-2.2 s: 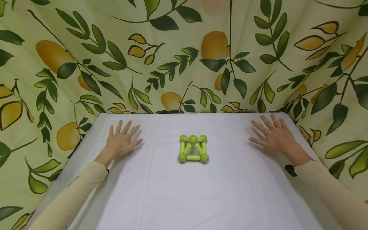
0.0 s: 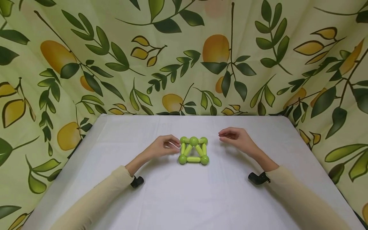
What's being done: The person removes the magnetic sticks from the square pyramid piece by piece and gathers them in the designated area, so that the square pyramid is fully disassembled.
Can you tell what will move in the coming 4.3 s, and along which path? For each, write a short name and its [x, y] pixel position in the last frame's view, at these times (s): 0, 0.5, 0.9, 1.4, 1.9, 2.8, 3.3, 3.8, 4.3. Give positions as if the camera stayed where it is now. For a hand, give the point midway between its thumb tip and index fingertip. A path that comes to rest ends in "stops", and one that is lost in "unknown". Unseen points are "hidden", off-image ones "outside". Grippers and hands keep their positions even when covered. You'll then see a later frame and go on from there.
green magnetic ball: [194, 141] [194, 141] [194, 141] [194, 141] [194, 140] [194, 140] [194, 140] [194, 140] [200, 129]
left hand: [180, 148] [187, 152] [189, 152] stops
right hand: [223, 138] [211, 138] [199, 139] [195, 142] [194, 143] [194, 143] [194, 143] [193, 143] [201, 131]

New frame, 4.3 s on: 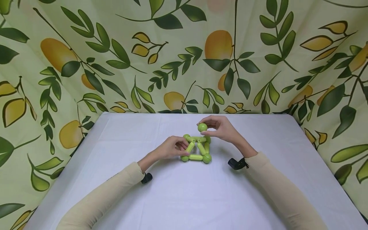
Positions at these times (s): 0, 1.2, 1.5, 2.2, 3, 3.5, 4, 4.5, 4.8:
green magnetic ball: [202, 128] [231, 135] [230, 130] [226, 122] [223, 120] stops
right hand: [203, 130] [233, 136] [233, 131] [228, 121] [225, 119] [226, 120] [226, 119] [235, 119] [233, 124]

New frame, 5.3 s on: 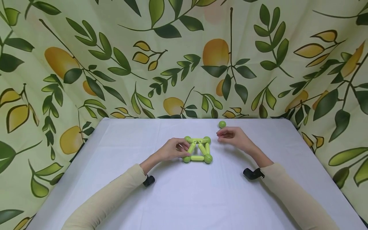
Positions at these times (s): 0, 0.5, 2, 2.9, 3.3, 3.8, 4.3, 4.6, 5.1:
light green magnetic stick: [203, 141] [203, 141] [203, 136] [214, 133] [220, 134] [230, 135] [237, 134] [243, 135] [250, 136]
right hand: [220, 138] [213, 140] [205, 140] [216, 136] [223, 136] [235, 137] [242, 136] [249, 136] [255, 136]

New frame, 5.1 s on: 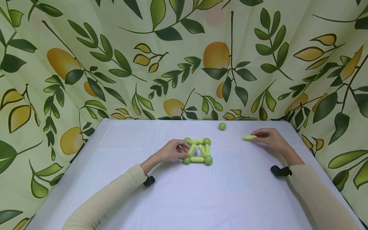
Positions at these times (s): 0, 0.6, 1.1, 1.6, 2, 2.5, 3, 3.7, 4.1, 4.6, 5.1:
right hand: [255, 138] [255, 140] [256, 138] [250, 134] [239, 139] [230, 143] [222, 145] [212, 149] [207, 151] [205, 154] [205, 154]

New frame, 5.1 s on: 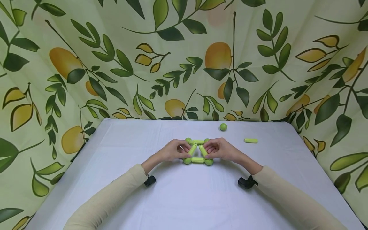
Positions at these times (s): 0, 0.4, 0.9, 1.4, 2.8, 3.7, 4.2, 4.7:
light green magnetic stick: [203, 151] [203, 151] [203, 151] [204, 152] [225, 145] [240, 147] [247, 148] [253, 148]
right hand: [206, 155] [206, 155] [206, 156] [206, 155] [229, 148] [246, 150] [255, 149] [260, 148]

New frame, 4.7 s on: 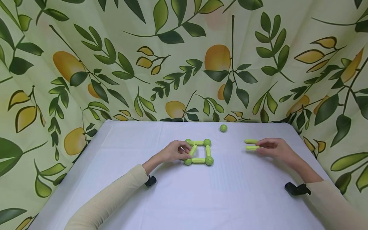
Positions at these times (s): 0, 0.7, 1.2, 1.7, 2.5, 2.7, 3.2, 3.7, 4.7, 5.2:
right hand: [260, 149] [263, 149] [262, 149] [261, 149] [262, 144] [259, 141] [246, 142] [234, 144] [212, 147] [204, 148]

